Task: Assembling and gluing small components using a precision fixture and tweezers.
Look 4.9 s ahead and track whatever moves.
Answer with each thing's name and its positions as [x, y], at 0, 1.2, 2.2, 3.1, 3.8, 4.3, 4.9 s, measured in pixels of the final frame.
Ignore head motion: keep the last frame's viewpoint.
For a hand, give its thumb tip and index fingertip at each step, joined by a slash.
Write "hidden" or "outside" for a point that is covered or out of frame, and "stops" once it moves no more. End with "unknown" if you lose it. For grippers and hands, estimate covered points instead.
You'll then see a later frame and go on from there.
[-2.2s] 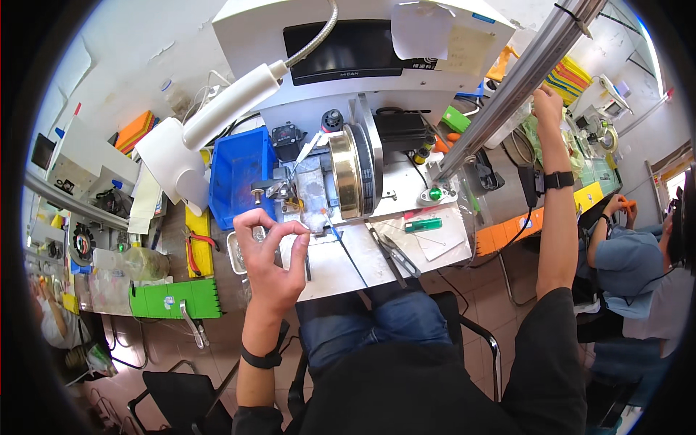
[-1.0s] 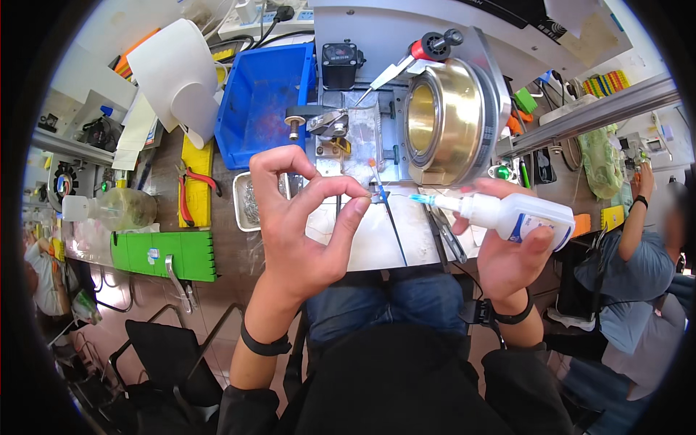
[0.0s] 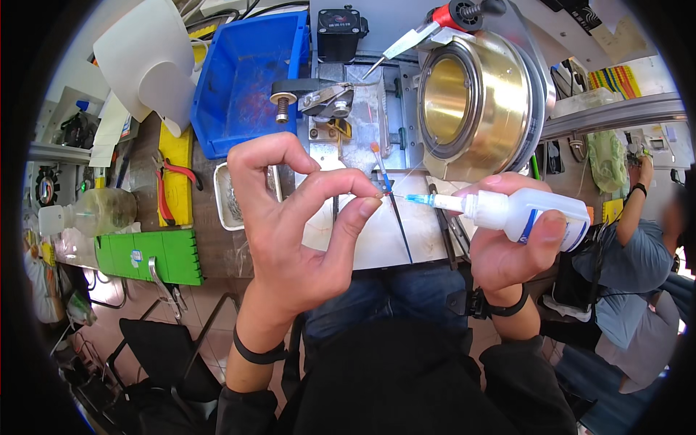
white glue bottle with needle tip: [524, 214] [523, 211] [523, 211] [523, 211] [516, 212] [648, 204] hidden
right hand: [557, 220]/[484, 178] [541, 209]/[483, 182] [541, 206]/[482, 185] [537, 205]/[483, 185] [532, 204]/[483, 191] [663, 209]/[648, 188] [614, 74]/[617, 94]

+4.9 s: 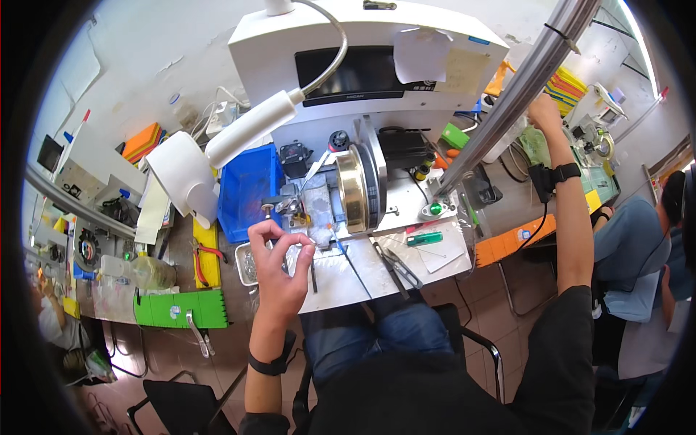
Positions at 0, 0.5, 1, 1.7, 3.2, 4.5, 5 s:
slim metal utility knife: [389, 268] [389, 268] [389, 268] [403, 297] [323, 266] [310, 264] [307, 264]
right hand: [522, 87]/[536, 101] [468, 207]/[467, 205] [404, 266]/[399, 255] [407, 301]/[394, 290] [350, 266]/[338, 250] stops

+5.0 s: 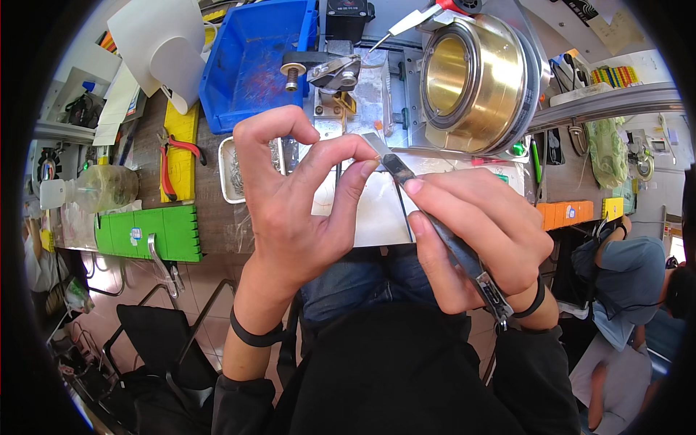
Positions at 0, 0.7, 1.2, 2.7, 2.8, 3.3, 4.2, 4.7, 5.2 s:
slim metal utility knife: [447, 233] [438, 199] [460, 226] stops
small metal hook with thin line: [382, 158] hidden hidden [530, 255] [528, 254] [546, 248] hidden hidden hidden
left hand: [364, 165]/[357, 152] [352, 150]/[350, 143] [425, 82]/[429, 71] [534, 238]/[532, 245] [534, 235]/[538, 232] [527, 223]/[531, 192] [628, 275]/[666, 252] [616, 259]/[652, 157] [446, 260]/[456, 248]
right hand: [429, 214]/[427, 186] [453, 225]/[436, 202] [494, 111]/[489, 92] [531, 284]/[526, 273] [526, 283]/[524, 267] [551, 267]/[553, 251] unknown

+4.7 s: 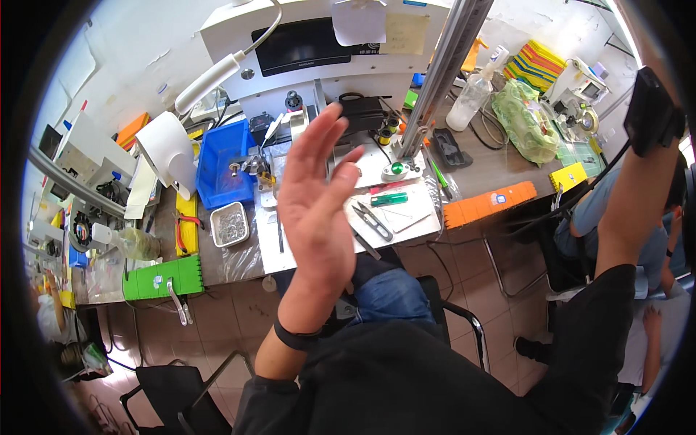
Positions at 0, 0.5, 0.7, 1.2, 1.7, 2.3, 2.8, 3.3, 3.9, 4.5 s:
small metal hook with thin line: hidden hidden hidden [455, 270] [447, 277] [443, 275] [440, 275] [453, 255] [451, 257] [457, 294]
left hand: [355, 175]/[330, 117] [316, 239]/[322, 231] [352, 258]/[358, 243] [441, 268]/[451, 260] [442, 269]/[444, 273] [436, 268]/[441, 269] [424, 256]/[426, 255] [409, 263]/[427, 268] [410, 266]/[425, 270] [404, 260]/[419, 261]

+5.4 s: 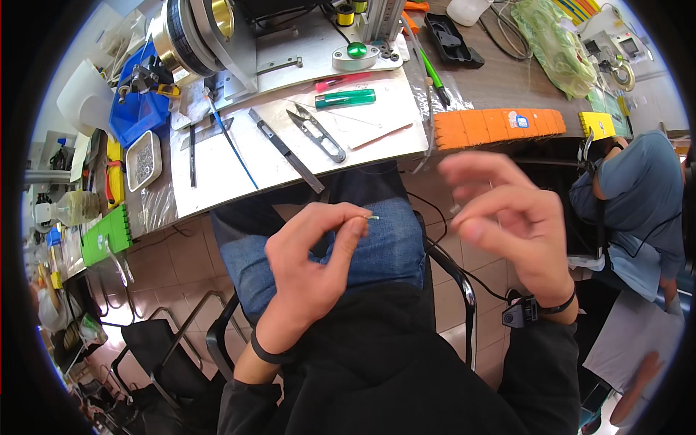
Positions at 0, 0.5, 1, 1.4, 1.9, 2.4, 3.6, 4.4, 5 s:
small metal hook with thin line: [373, 217] [382, 241] [387, 246] [387, 257] [384, 255] [389, 255] [445, 148] stops
left hand: [357, 221]/[363, 214] [344, 235]/[358, 230] [363, 243]/[367, 220] [379, 259]/[389, 232] [373, 248]/[384, 239] [380, 247]/[383, 242] [438, 130]/[433, 124] [439, 130]/[431, 125] [440, 137]/[435, 126]
right hand: [460, 246]/[451, 235] [406, 254]/[402, 238] [405, 260]/[401, 249] [407, 270]/[398, 260] [405, 271]/[391, 257] [406, 268]/[396, 257] [453, 156]/[446, 153] [447, 155]/[441, 151] [441, 158]/[438, 159]

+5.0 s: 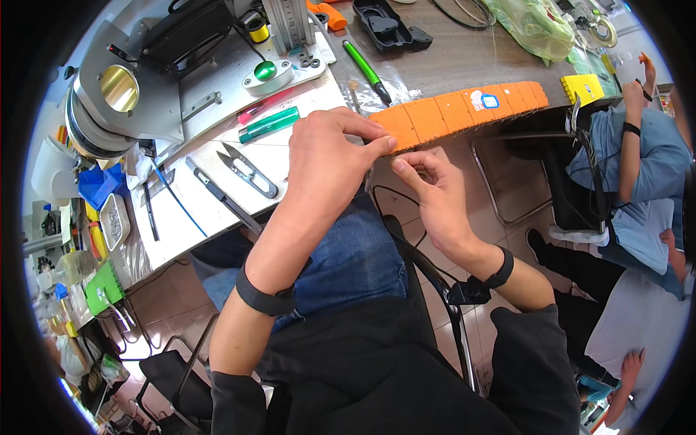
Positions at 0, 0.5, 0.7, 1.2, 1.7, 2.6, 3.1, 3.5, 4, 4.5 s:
left hand: [385, 143]/[379, 130] [386, 147]/[379, 136] [390, 152]/[384, 141] [196, 196]/[193, 190] [95, 175]/[75, 172] [97, 181]/[92, 180] [71, 98]/[100, 75] [80, 69]/[120, 53] unknown
right hand: [394, 164]/[393, 164] [398, 179]/[396, 176] [436, 175]/[429, 173] [366, 259]/[360, 243] [190, 328]/[195, 300] [109, 152]/[111, 155] [108, 162]/[115, 170] [108, 159]/[115, 164] [107, 158]/[113, 161] [112, 184]/[121, 187]

